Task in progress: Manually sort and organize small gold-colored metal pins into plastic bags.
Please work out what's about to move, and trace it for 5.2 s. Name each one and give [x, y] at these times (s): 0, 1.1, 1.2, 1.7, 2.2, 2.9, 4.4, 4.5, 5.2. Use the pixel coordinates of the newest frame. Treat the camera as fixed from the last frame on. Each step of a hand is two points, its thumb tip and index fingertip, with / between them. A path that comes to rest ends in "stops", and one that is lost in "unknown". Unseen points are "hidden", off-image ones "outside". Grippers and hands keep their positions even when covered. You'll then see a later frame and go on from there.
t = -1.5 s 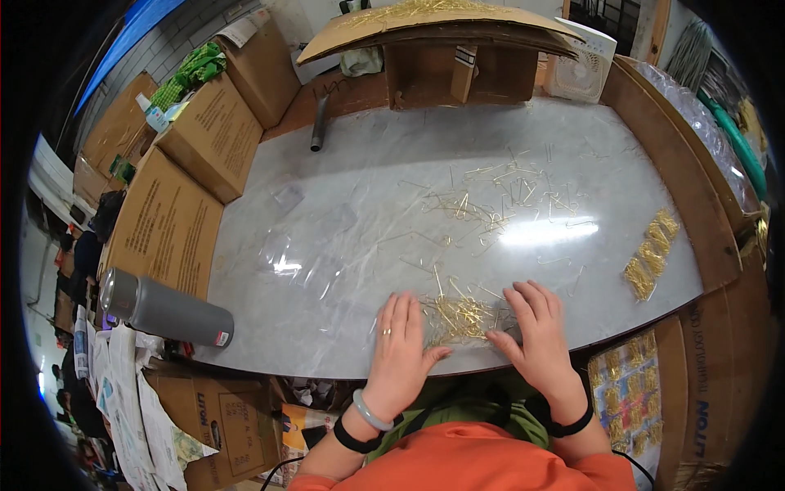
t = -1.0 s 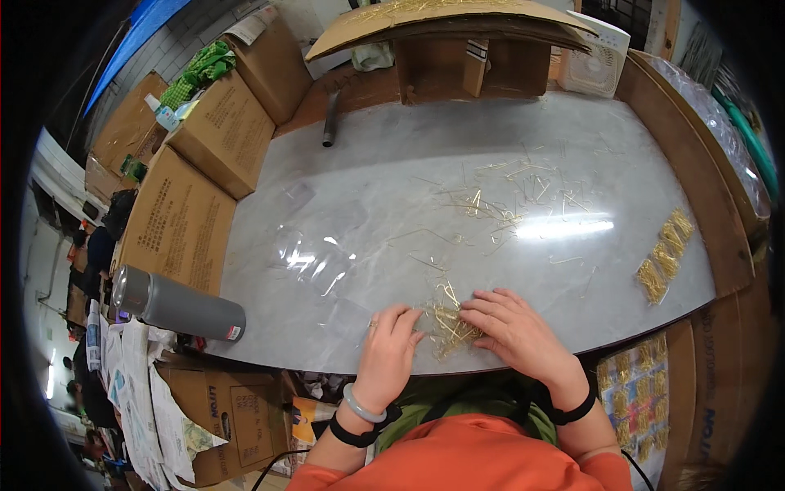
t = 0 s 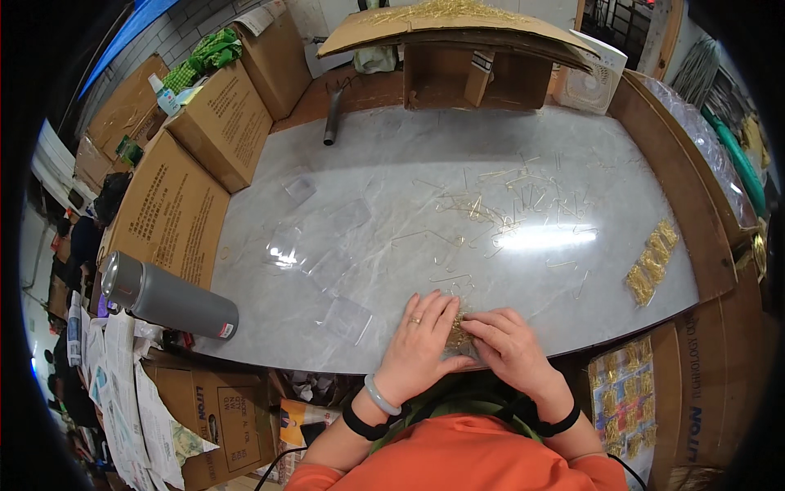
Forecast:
bunch of gold pins in clear plastic pack: [459, 333] [464, 327] [464, 328] [439, 323] [445, 322] [450, 328] [476, 327] [475, 326] [449, 334]
left hand: [466, 354]/[457, 300] [457, 350]/[453, 293] [457, 346]/[458, 289] [431, 342]/[419, 305] [436, 343]/[433, 302] [445, 351]/[443, 303] [469, 346]/[462, 301] [468, 347]/[461, 299] [447, 355]/[434, 296]
right hand: [479, 344]/[466, 324] [478, 343]/[479, 301] [471, 343]/[470, 299] [460, 354]/[453, 312] [468, 341]/[461, 309] [464, 344]/[455, 308] [500, 330]/[503, 308] [497, 332]/[500, 307] [472, 345]/[464, 322]

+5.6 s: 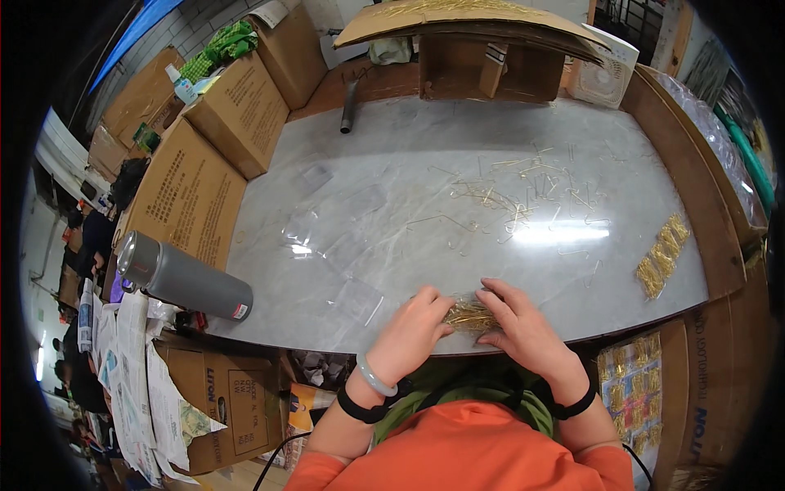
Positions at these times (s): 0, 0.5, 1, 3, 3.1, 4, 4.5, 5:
bunch of gold pins in clear plastic pack: [467, 315] [473, 303] [487, 306] [490, 300] [490, 299] [486, 299] [485, 300] [482, 310]
left hand: [450, 331]/[453, 300] [459, 320]/[464, 280] [480, 341]/[476, 278] [472, 313]/[482, 272] [469, 309]/[478, 271] [456, 294]/[469, 267] [479, 316]/[465, 271] [479, 325]/[472, 282]
right hand: [483, 334]/[480, 295] [480, 332]/[483, 287] [509, 328]/[513, 275] [523, 290]/[510, 273] [523, 289]/[510, 273] [522, 284]/[507, 266] [529, 309]/[530, 291] [492, 336]/[494, 296]

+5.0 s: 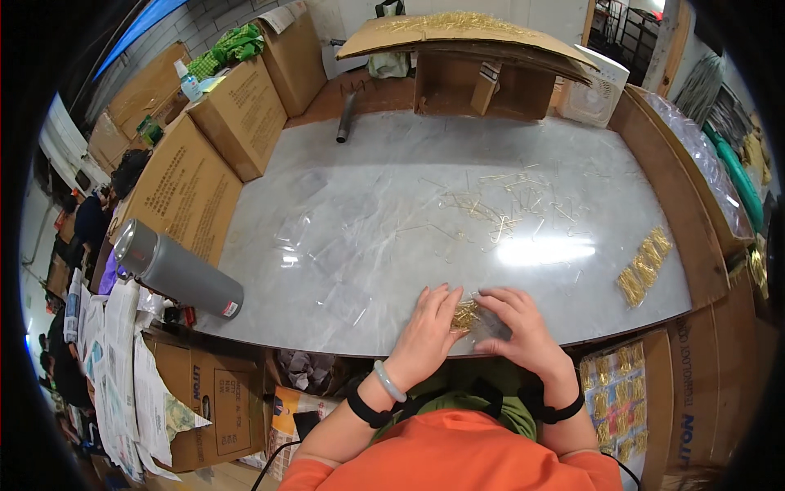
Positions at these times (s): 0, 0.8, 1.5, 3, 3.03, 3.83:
bunch of gold pins in clear plastic pack: [467, 315] [472, 313] [466, 321] [452, 321] [450, 321] [450, 313]
left hand: [464, 331]/[458, 288] [461, 336]/[462, 294] [456, 336]/[457, 297] [448, 338]/[448, 279] [446, 340]/[448, 279] [441, 324]/[438, 305]
right hand: [477, 340]/[479, 302] [475, 328]/[480, 293] [485, 321]/[475, 303] [462, 341]/[456, 304] [464, 341]/[458, 304] [466, 331]/[459, 303]

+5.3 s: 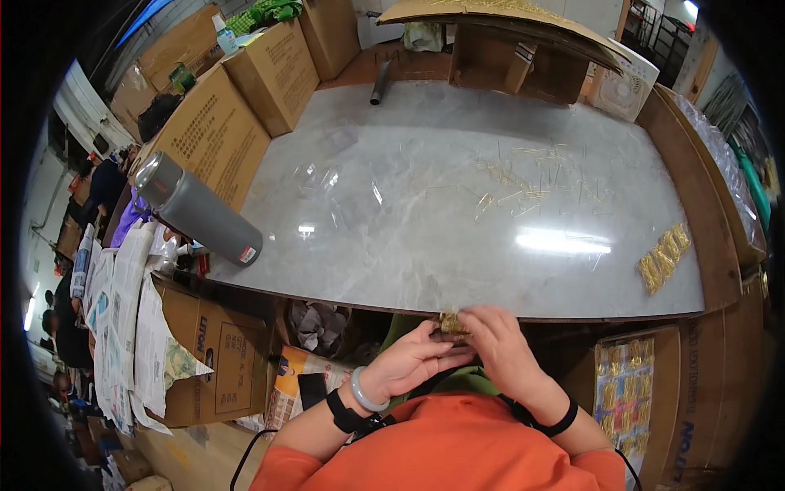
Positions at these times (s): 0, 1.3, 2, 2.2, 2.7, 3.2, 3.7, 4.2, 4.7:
bunch of gold pins in clear plastic pack: [451, 325] [486, 279] [488, 283] [489, 288] [486, 286] [484, 286] [480, 290] [489, 279] [486, 273]
left hand: [452, 345]/[464, 316] [480, 301]/[478, 252] [483, 306]/[480, 263] [483, 309]/[482, 271] [484, 308]/[478, 264] [485, 307]/[480, 265] [485, 310]/[475, 259] [477, 295]/[480, 243] [489, 295]/[469, 255]
right hand: [474, 344]/[460, 318] [512, 299]/[520, 270] [513, 264]/[514, 250] [510, 263]/[514, 256] [506, 271]/[507, 268] [494, 270]/[493, 260] [489, 269]/[493, 263] [512, 265]/[511, 245] [511, 292]/[513, 286]

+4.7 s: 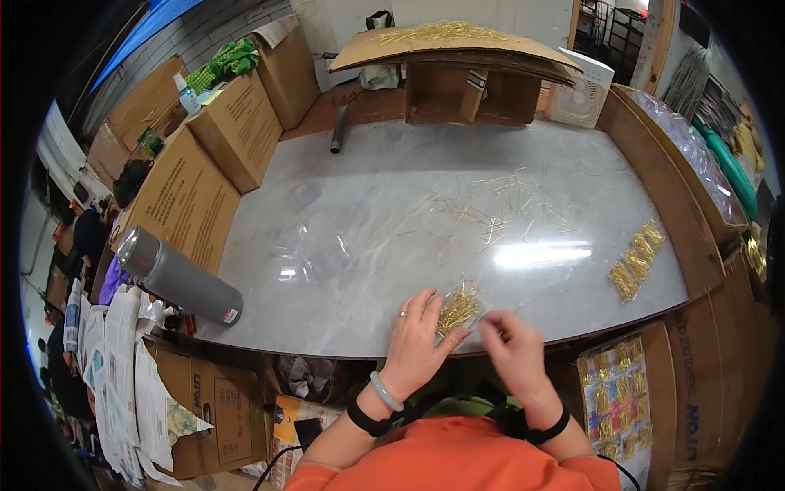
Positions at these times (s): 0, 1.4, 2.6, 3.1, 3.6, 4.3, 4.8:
bunch of gold pins in clear plastic pack: [457, 311] [458, 318] [453, 323] [425, 301] [444, 302] [469, 302] [470, 317]
left hand: [463, 331]/[439, 296] [464, 336]/[452, 299] [453, 333]/[443, 308] [435, 304]/[423, 276] [405, 261]/[400, 238] [445, 310]/[429, 276] [468, 336]/[457, 304]
right hand: [483, 325]/[486, 319] [474, 300]/[474, 293] [475, 309]/[476, 298] [436, 319]/[450, 282] [400, 318]/[405, 271] [467, 323]/[488, 276] [491, 324]/[493, 302]

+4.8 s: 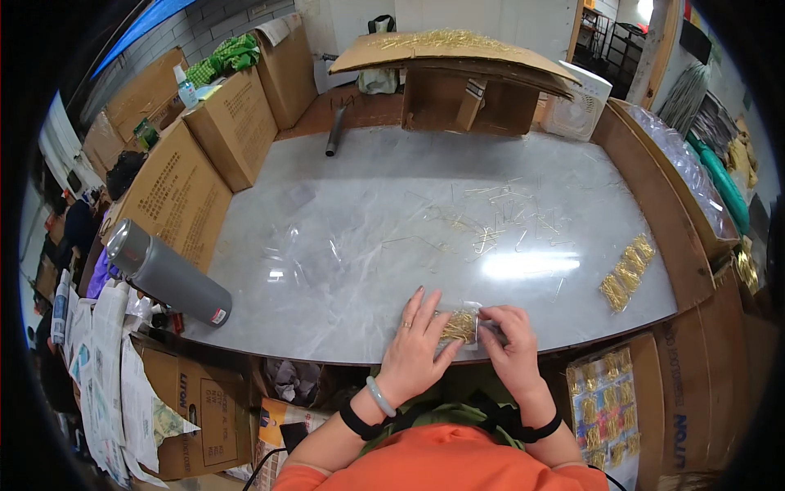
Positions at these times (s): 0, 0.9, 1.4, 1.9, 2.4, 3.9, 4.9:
bunch of gold pins in clear plastic pack: [459, 327] [457, 335] [443, 339] [451, 334] [449, 337] [455, 337] [460, 333]
left hand: [457, 345]/[446, 312] [465, 355]/[451, 317] [455, 360]/[445, 309] [458, 360]/[447, 310] [454, 360]/[446, 310] [448, 356]/[451, 319] [451, 352]/[451, 317]
right hand: [480, 334]/[482, 312] [474, 332]/[472, 320] [450, 338]/[454, 327] [467, 330]/[466, 319] [456, 349]/[457, 323] [460, 364]/[457, 354] [485, 326]/[484, 319]

